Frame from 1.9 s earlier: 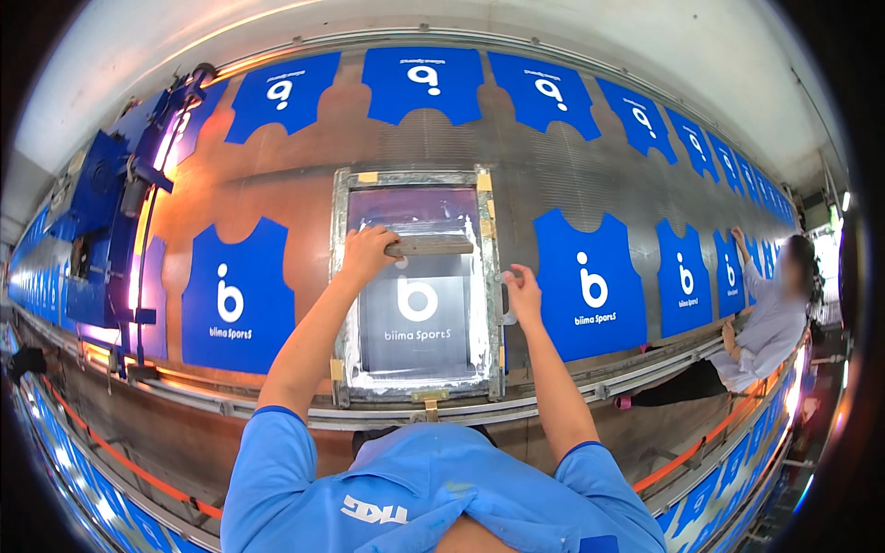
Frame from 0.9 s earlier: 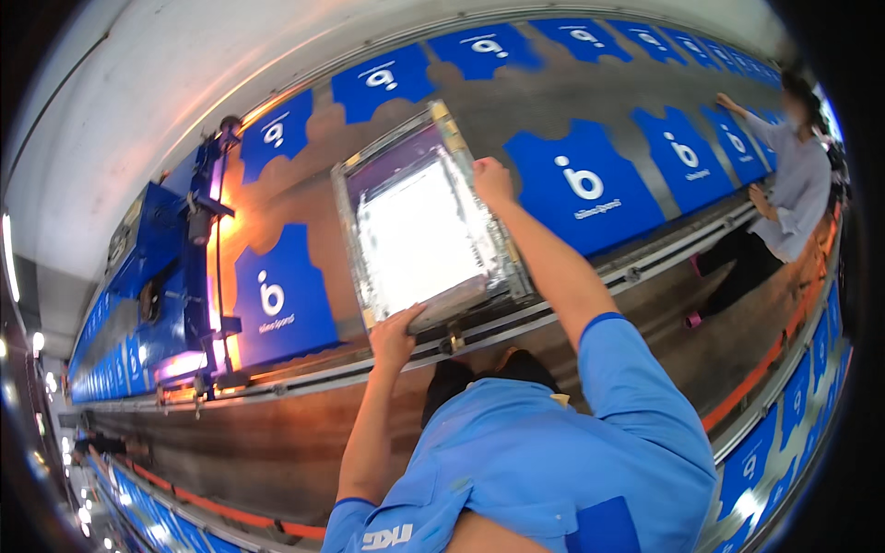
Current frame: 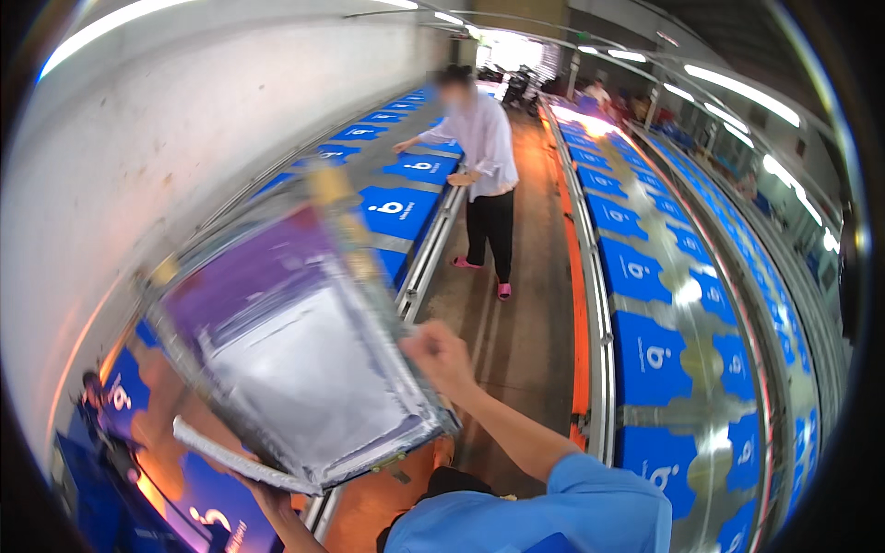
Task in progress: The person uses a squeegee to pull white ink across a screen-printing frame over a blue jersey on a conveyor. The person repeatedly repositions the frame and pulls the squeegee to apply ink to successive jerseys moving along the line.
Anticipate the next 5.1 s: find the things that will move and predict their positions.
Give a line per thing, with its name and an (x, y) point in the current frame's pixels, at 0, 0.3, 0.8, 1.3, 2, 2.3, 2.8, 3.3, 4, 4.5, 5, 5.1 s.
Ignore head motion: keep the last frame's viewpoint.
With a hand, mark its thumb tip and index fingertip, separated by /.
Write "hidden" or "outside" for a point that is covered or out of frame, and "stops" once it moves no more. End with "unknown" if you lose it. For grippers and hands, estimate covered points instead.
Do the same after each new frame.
metal screen-printing frame with purple mesh: (293, 339) (388, 368) (273, 451) outside hidden hidden hidden hidden outside outside outside outside
wooden squeegee with white ink: (242, 459) (306, 468) outside hidden hidden hidden hidden hidden hidden hidden hidden hidden
left hand: (229, 471)/(247, 443) (280, 483)/(291, 458) outside unknown
right hand: (403, 343)/(415, 345) (507, 387)/(508, 379) (445, 450)/(447, 436) outside outside outside outside unknown

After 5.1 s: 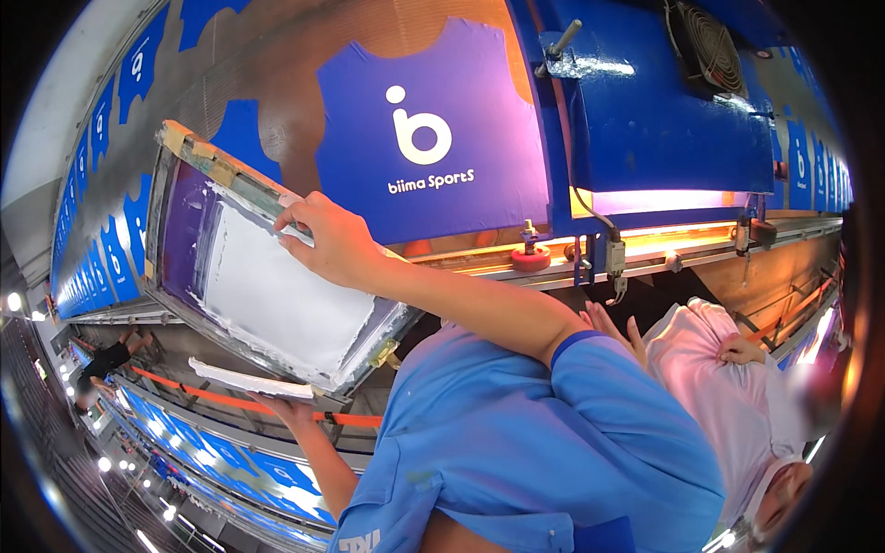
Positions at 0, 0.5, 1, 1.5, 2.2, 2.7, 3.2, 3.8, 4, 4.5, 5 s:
metal screen-printing frame with purple mesh: (274, 270) (296, 171) (384, 123) (376, 133) stops
wooden squeegee with white ink: (250, 382) (211, 301) (277, 185) (293, 146) (321, 183) (436, 210) (367, 189) (382, 185) (371, 152) (333, 87) (366, 57)
left hand: (245, 394)/(256, 374) (199, 308)/(228, 272) (255, 199)/(291, 178) (299, 190)/(275, 171) (319, 226)/(304, 210) (398, 250)/(405, 219) (335, 209)/(341, 192) (369, 201)/(349, 186) (346, 175)/(329, 163) (306, 120)/(294, 111) (328, 84)/(322, 66)
right hand: (287, 242)/(284, 229) (374, 112)/(381, 90) (504, 87)/(502, 81) (473, 95)/(479, 85) (480, 92)/(482, 85) (595, 172)/(595, 157) (404, 193)/(402, 169) (402, 182)/(406, 154) (466, 80)/(473, 68) (471, 95)/(471, 93) (407, 61)/(418, 42)

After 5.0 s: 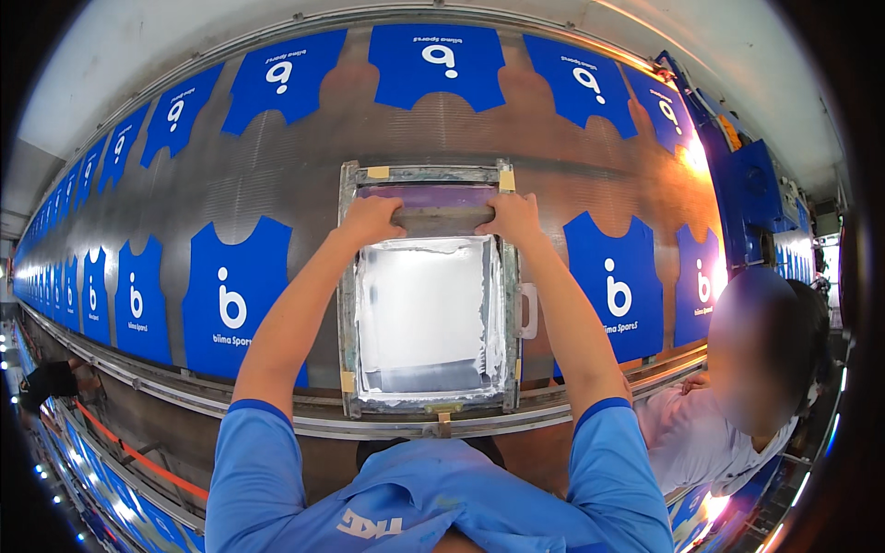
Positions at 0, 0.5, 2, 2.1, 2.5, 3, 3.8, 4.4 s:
wooden squeegee with white ink: (442, 218) (440, 334) (440, 386) (442, 353) (446, 234) (442, 383) (441, 279) (443, 363)
left hand: (402, 233)/(398, 212) (401, 343)/(396, 335) (392, 397)/(398, 381) (390, 365)/(395, 350) (403, 244)/(397, 230) (394, 389)/(401, 376) (398, 287)/(394, 274) (426, 376)/(407, 360)
right hand: (478, 233)/(489, 215) (480, 338)/(483, 325) (489, 390)/(485, 374) (492, 355)/(490, 340) (486, 245)/(497, 233) (491, 388)/(487, 373) (482, 287)/(491, 274) (469, 373)/(487, 356)

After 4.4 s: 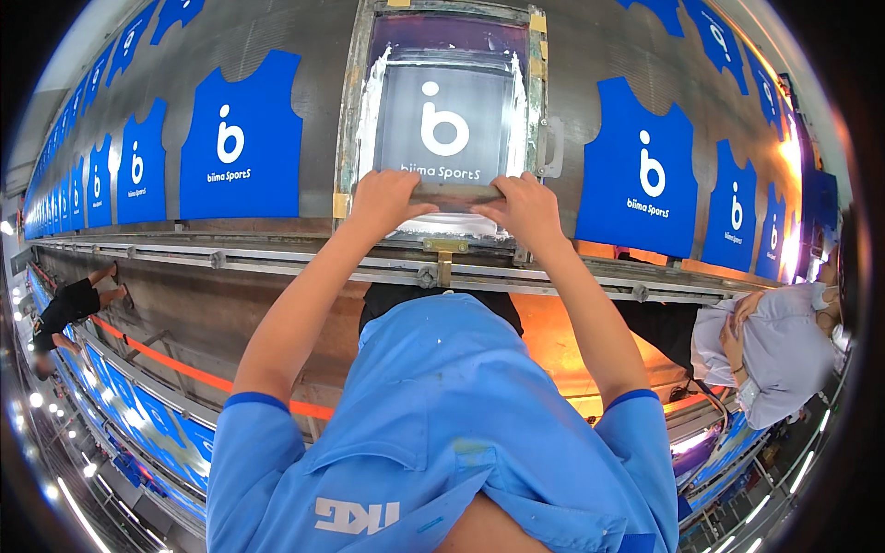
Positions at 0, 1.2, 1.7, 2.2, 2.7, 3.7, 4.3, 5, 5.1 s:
metal screen-printing frame with purple mesh: (444, 122) (453, 120) (372, 116) (250, 119) (247, 130) stops
wooden squeegee with white ink: (452, 196) (468, 129) (380, 225) (242, 217) (246, 123) (232, 230) (250, 79) (230, 191) (238, 139)
left hand: (431, 210)/(410, 190) (423, 145)/(436, 124) (334, 236)/(334, 219) (209, 229)/(212, 211) (209, 139)/(211, 130) (202, 239)/(210, 222) (221, 96)/(223, 84) (205, 194)/(209, 185) (212, 155)/(214, 144)
right hand: (481, 212)/(503, 196) (556, 113)/(554, 109) (490, 93)/(488, 92) (312, 109)/(316, 107) (295, 99)/(312, 89) (272, 237)/(260, 218) (277, 84)/(289, 74) (266, 189)/(260, 176) (267, 142)/(269, 130)

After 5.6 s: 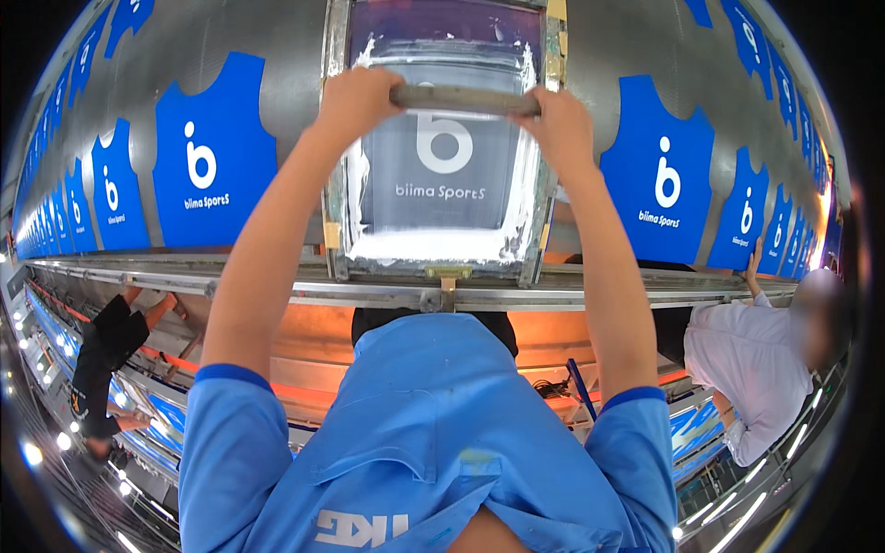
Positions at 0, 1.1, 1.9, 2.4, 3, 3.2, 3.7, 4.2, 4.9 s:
metal screen-printing frame with purple mesh: (444, 127) (444, 127) (444, 127) (444, 127) (448, 137) (438, 143) (212, 143) stops
wooden squeegee with white ink: (460, 100) (461, 77) (455, 204) (470, 49) (470, 237) (455, 267) (226, 243) (214, 180) (216, 117)
left hand: (397, 108)/(397, 90) (397, 92)/(396, 77) (436, 221)/(404, 193) (443, 65)/(417, 41) (414, 245)/(438, 222) (399, 280)/(421, 256) (202, 254)/(194, 240) (180, 201)/(182, 189) (188, 140)/(191, 123)
right hand: (515, 120)/(530, 110) (514, 96)/(533, 84) (486, 216)/(504, 194) (566, 136)/(571, 129) (577, 112)/(572, 103) (582, 106)/(576, 100) (290, 119)/(295, 114) (290, 127)/(300, 118) (244, 121)/(256, 104)

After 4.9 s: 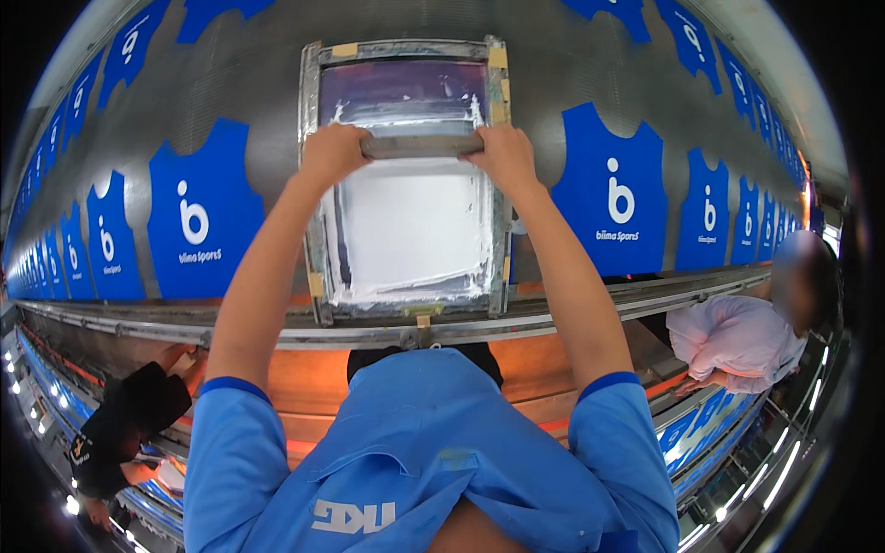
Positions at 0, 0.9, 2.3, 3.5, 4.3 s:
wooden squeegee with white ink: (419, 145) (420, 133) (422, 160) (423, 174) (430, 242)
left hand: (366, 163)/(365, 144) (363, 142)/(362, 126) (367, 175)/(366, 161) (369, 190)/(367, 176) (413, 265)/(389, 236)
right hand: (464, 158)/(478, 144) (469, 147)/(483, 133) (471, 173)/(482, 157) (467, 184)/(479, 168) (454, 255)/(470, 235)

